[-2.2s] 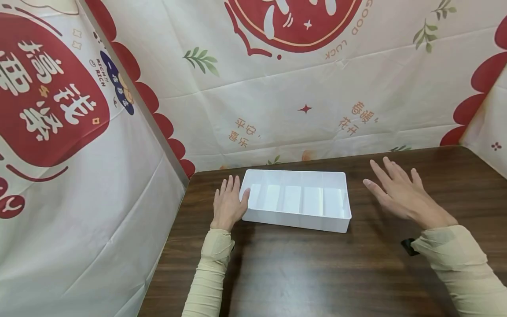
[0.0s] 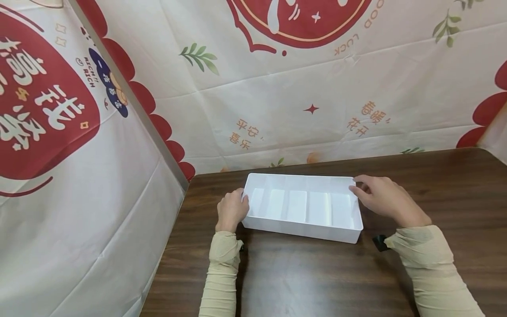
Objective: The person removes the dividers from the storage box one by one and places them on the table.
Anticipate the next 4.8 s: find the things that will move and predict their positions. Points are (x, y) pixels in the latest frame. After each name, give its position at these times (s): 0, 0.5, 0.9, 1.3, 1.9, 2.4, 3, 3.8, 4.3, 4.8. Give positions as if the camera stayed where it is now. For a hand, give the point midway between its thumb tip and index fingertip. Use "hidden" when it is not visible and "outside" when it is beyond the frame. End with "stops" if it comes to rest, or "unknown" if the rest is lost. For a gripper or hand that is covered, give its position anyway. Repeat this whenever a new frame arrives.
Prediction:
white plastic storage box: (302, 207) (302, 207) (302, 207) (304, 208) (309, 207) stops
left hand: (253, 194) (252, 195) (252, 195) (253, 200) (255, 209) (259, 210) (262, 203) stops
right hand: (360, 188) (360, 201) (359, 206) (363, 205) (368, 203) (371, 199) (366, 191) (346, 196) (344, 200) (346, 201)

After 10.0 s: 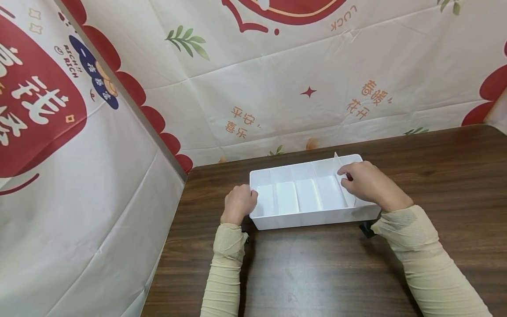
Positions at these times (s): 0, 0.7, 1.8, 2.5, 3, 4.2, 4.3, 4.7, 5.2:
white plastic divider: (345, 180) (346, 179) (346, 178) (347, 177) (348, 175) (351, 172) (352, 171) (357, 167) (369, 160)
right hand: (348, 178) (348, 176) (349, 173) (350, 172) (351, 170) (357, 165) (358, 165) (364, 160) (379, 154)

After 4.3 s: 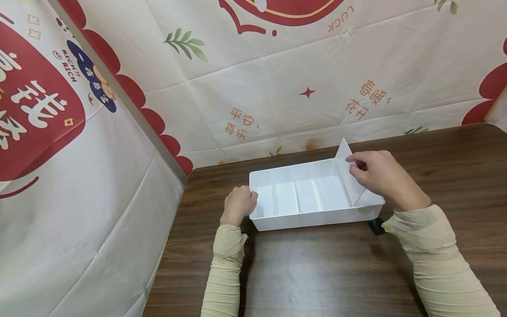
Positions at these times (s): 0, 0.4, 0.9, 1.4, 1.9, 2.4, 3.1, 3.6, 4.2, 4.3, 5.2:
white plastic divider: (352, 172) (357, 167) (368, 160) (390, 153) (398, 156) (399, 161) (400, 167) (400, 170) (398, 172) stops
right hand: (358, 165) (364, 160) (378, 154) (405, 146) (413, 148) (414, 153) (415, 161) (415, 164) (413, 167) stops

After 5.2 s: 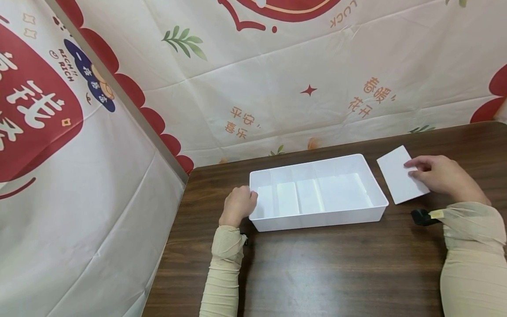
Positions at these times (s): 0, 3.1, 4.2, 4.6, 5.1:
white plastic divider: (403, 174) (399, 177) (390, 178) stops
right hand: (419, 171) (409, 176) (399, 162) (393, 159) (379, 161)

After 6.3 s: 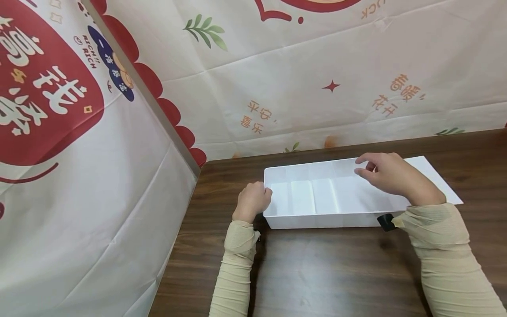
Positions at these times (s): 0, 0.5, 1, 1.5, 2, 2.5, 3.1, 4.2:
right hand: (364, 169) (351, 171) (342, 176) (339, 179) (338, 182) (337, 184) (338, 186) (340, 187)

